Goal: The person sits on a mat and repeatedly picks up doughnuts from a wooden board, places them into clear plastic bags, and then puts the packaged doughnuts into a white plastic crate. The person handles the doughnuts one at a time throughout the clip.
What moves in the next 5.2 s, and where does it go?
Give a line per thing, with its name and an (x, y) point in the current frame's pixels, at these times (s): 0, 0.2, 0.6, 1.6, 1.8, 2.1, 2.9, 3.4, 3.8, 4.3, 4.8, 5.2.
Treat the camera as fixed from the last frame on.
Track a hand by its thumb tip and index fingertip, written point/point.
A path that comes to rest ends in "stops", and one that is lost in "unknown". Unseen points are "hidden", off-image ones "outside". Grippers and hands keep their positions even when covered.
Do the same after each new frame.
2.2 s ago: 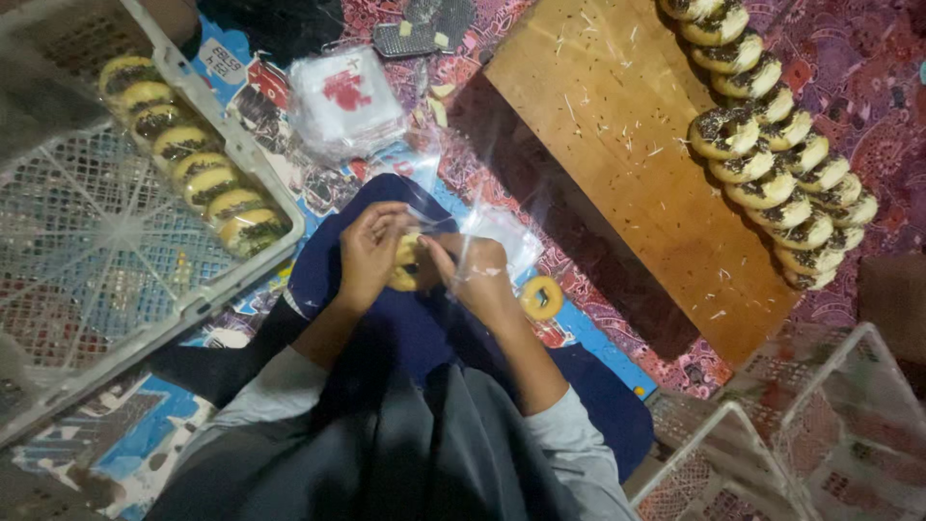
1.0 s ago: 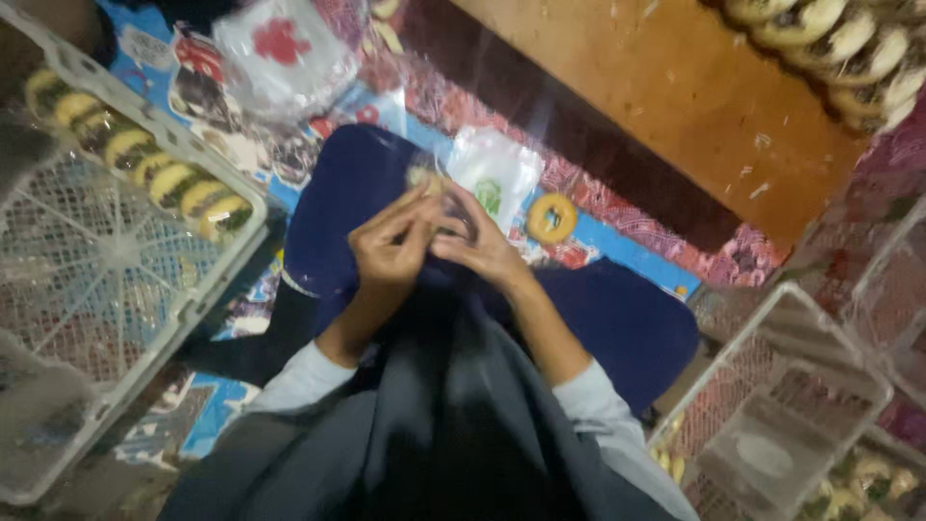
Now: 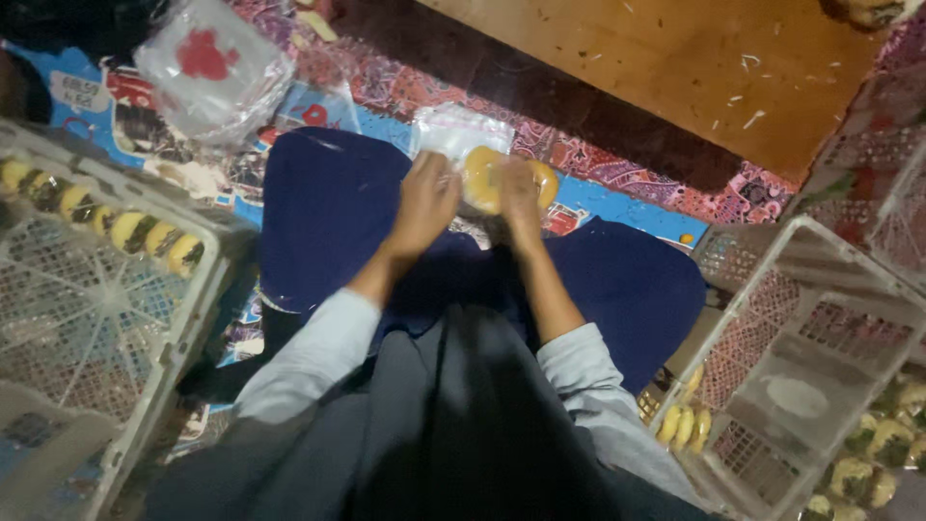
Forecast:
bagged sprinkled doughnut: (488, 178) (526, 181) (536, 178) (536, 178) (536, 178) (536, 178) (536, 178) (536, 178) (536, 178) (536, 178) (536, 178) (593, 213)
chocolate and cheese doughnut: outside outside outside outside outside outside (347, 212) (317, 272) (350, 247) (335, 176) (475, 179) (548, 172)
clear bag with green logo: (451, 140) (462, 158) (470, 139) outside outside outside (353, 199) (330, 247) (361, 233) (343, 175) (468, 181) (536, 177)
left hand: (450, 176)/(444, 170) (443, 139)/(451, 115) (471, 141)/(461, 110) outside outside outside (317, 191)/(327, 180) (316, 222)/(319, 210) (322, 218)/(335, 201) (308, 210)/(314, 222) (431, 193)/(429, 188) (525, 169)/(504, 170)
right hand: (502, 162)/(504, 154) (539, 170)/(559, 164) (473, 123)/(474, 120) outside outside (549, 40)/outside (381, 202)/(394, 183) (328, 211)/(305, 177) (385, 239)/(374, 205) (401, 173)/(402, 188) (480, 176)/(478, 173) (546, 161)/(564, 156)

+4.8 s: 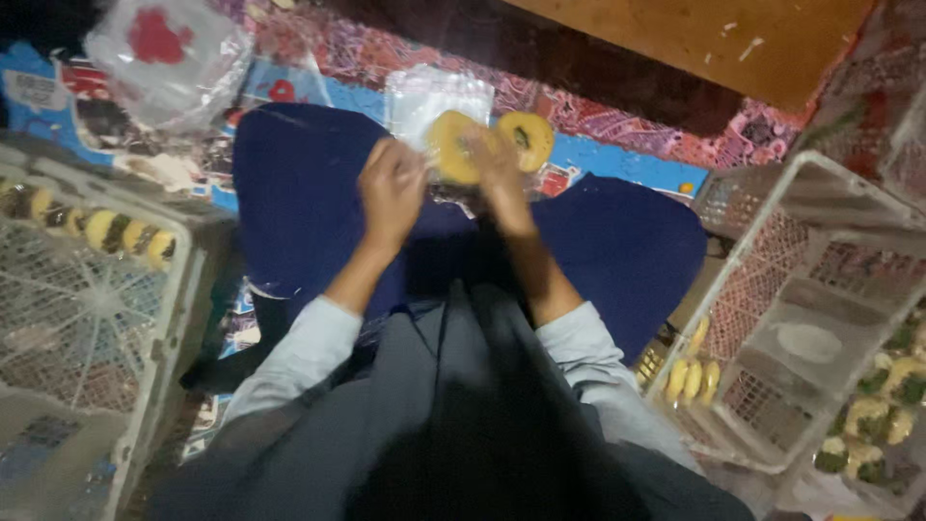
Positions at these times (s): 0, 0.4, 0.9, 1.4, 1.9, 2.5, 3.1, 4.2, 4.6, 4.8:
bagged yellow doughnut: hidden (527, 156) (665, 227) hidden hidden hidden hidden hidden hidden hidden
bagged sprinkled doughnut: (525, 140) (590, 175) (669, 217) hidden hidden hidden hidden hidden hidden hidden
chocolate and cheese doughnut: (459, 146) (533, 136) (699, 205) (720, 250) (741, 296) stops
chocolate and cheese doughnut: outside outside outside outside outside outside outside (397, 37) (334, 236) (320, 254)
clear bag with green logo: (456, 148) (530, 137) (684, 205) hidden hidden hidden hidden hidden hidden hidden
clear bag with green logo: hidden (454, 106) (454, 106) (452, 128) (512, 125) (560, 9) outside (381, 39) (320, 235) (301, 254)
left hand: (415, 165)/(412, 159) (518, 129)/(497, 131) (535, 151)/(529, 127) (430, 111)/(432, 105) (496, 94)/(471, 26) outside outside (443, 161)/(431, 119) (297, 189)/(307, 174) (297, 190)/(304, 174)
right hand: (468, 141)/(467, 138) (541, 118)/(562, 112) (700, 223)/(691, 210) (742, 277)/(737, 278) (525, 102)/(526, 87) (530, 73)/(532, 33) outside (420, 87)/outside (346, 205)/(362, 190) (302, 221)/(294, 210)

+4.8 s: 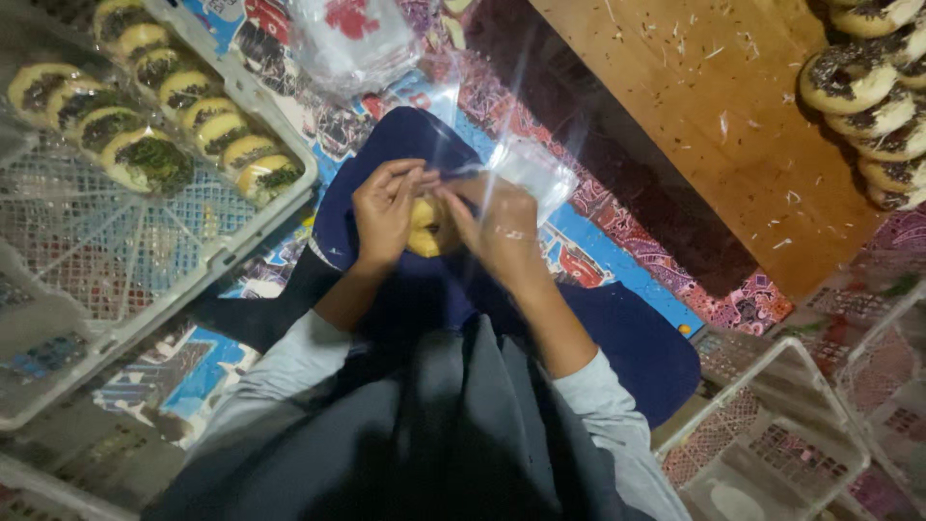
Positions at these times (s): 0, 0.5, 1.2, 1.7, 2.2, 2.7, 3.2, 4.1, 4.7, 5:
chocolate and cheese doughnut: (427, 226) (435, 200) (482, 171) (452, 209) (480, 185) (521, 199) (549, 210) (594, 228) stops
chocolate and cheese doughnut: (846, 77) (846, 77) (846, 77) (846, 77) (846, 77) (846, 77) (846, 77) (846, 77) (846, 77) (826, 79)
clear bag with green logo: (430, 214) (441, 187) (482, 168) (453, 204) (481, 184) (521, 197) hidden hidden hidden hidden
clear bag with green logo: hidden hidden hidden (537, 166) (537, 166) (537, 166) (529, 187) (595, 169) (677, 88) (661, 56)
left hand: (418, 170)/(426, 162) (424, 173)/(434, 162) (433, 167)/(438, 162) (429, 172)/(437, 171) (438, 169)/(438, 172) (488, 189)/(488, 187) (531, 180)/(541, 175) (608, 145)/(614, 135) (679, 60)/(676, 50) (644, 3)/(668, 20)
right hand: (443, 189)/(442, 178) (502, 205)/(502, 167) (527, 163)/(509, 173) (507, 178)/(470, 170) (524, 177)/(497, 173) (530, 197)/(531, 189) (580, 188)/(603, 179) (656, 170)/(682, 150) (769, 114)/(792, 108) (785, 105)/(857, 78)

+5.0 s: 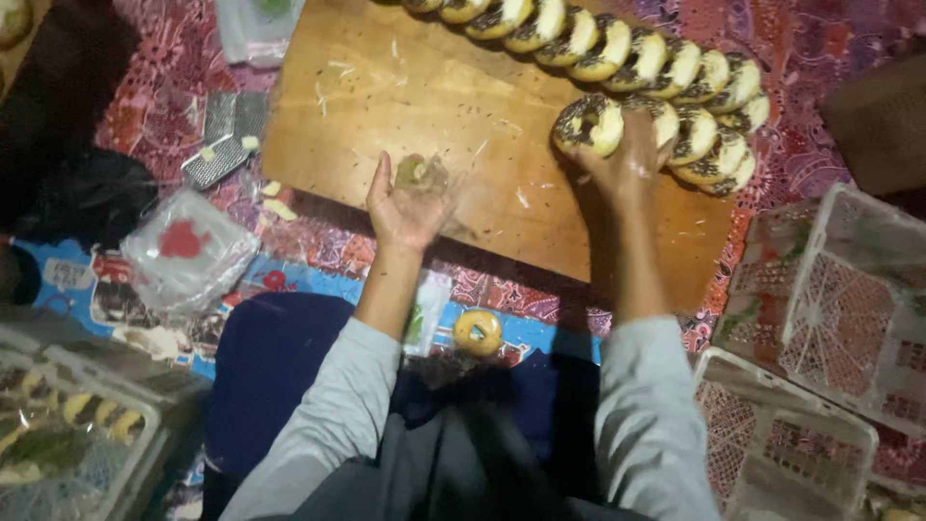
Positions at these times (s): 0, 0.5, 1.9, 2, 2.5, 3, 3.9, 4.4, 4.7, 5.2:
chocolate and cheese doughnut: (589, 126) (457, 202) (274, 429) (253, 443) (292, 385) (301, 390) (393, 336) (473, 306) (481, 325) (481, 325)
clear bag with green logo: (427, 185) (445, 189) (288, 410) (269, 420) (296, 377) (304, 384) (391, 336) hidden hidden hidden
clear bag with green logo: hidden hidden hidden hidden (415, 287) (415, 287) (415, 287) (411, 302) (408, 304) (401, 312)
left hand: (381, 158)/(410, 161) (411, 207)/(430, 171) (243, 413)/(252, 400) (224, 422)/(234, 405) (221, 376)/(260, 360) (261, 387)/(271, 384) (362, 358)/(358, 355) (393, 289)/(398, 283) (395, 288)/(399, 282) (402, 302)/(376, 272)
right hand: (570, 160)/(614, 114) (443, 238)/(488, 200) (331, 346)/(319, 316) (345, 373)/(334, 339) (318, 363)/(308, 355) (319, 355)/(315, 358) (418, 321)/(415, 312) (460, 296)/(487, 273) (431, 273)/(456, 250) (414, 290)/(415, 282)

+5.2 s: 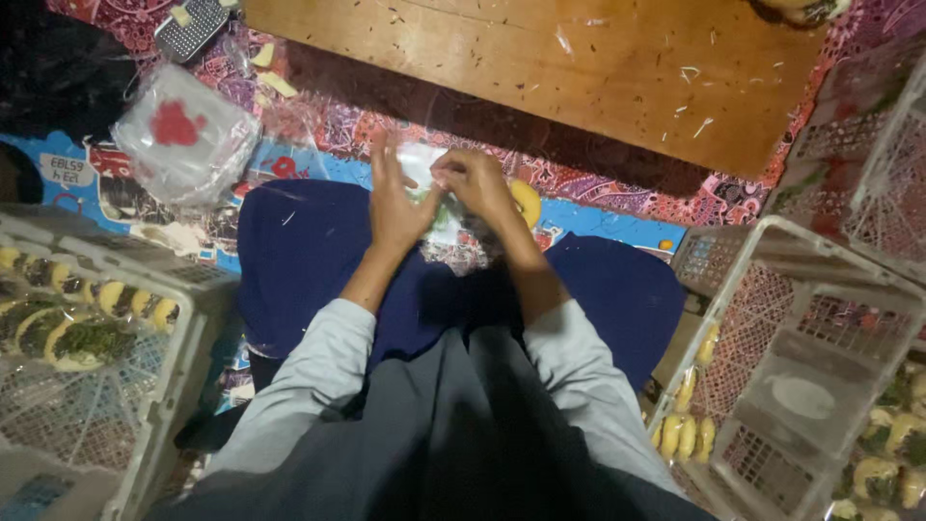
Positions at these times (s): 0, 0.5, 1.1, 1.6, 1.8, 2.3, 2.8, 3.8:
chocolate and cheese doughnut: hidden hidden outside (528, 62) (510, 67) (417, 119) (222, 381) (278, 337)
clear bag with green logo: (431, 195) (481, 107) (465, 37) (455, 20) (484, 47) (424, 91) (297, 300) (322, 285)
left hand: (434, 181)/(404, 144) (472, 178)/(472, 150) outside (382, 28)/outside (403, 52)/(480, 4) (476, 212)/(416, 139) (260, 274)/(268, 262) (269, 267)/(291, 262)
right hand: (443, 172)/(444, 164) (476, 156)/(499, 95) (689, 3)/outside (495, 136)/(564, 68) (474, 129)/(554, 49) (441, 149)/(473, 80) (285, 300)/(292, 294) (338, 249)/(326, 252)

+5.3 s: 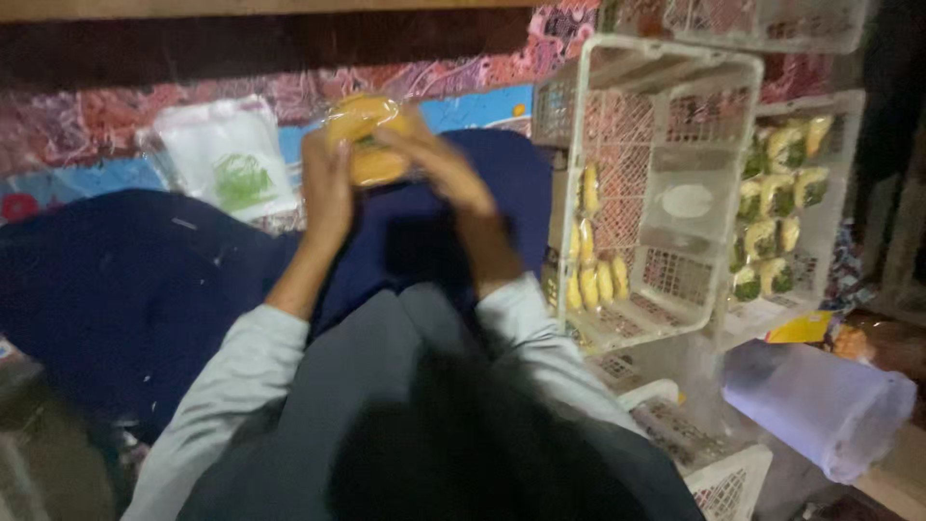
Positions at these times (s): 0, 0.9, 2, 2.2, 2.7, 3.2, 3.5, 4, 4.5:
chocolate and cheese doughnut: (366, 126) (621, 161) stops
chocolate and cheese doughnut: outside outside outside outside outside (156, 111) (128, 329) (135, 340) (161, 314)
clear bag with green logo: (229, 159) (248, 157) outside outside outside (144, 108) (124, 312) (129, 326) (160, 303)
left hand: (345, 152)/(339, 142) (264, 170)/(263, 150) outside outside outside (242, 185)/(200, 139) (72, 311)/(90, 294) (83, 336)/(87, 318) (29, 336)/(53, 300)
right hand: (404, 134)/(395, 123) (379, 124)/(386, 82) outside outside (299, 50)/outside (210, 143)/(179, 63) (119, 301)/(127, 291) (106, 283)/(62, 263) (166, 295)/(148, 274)

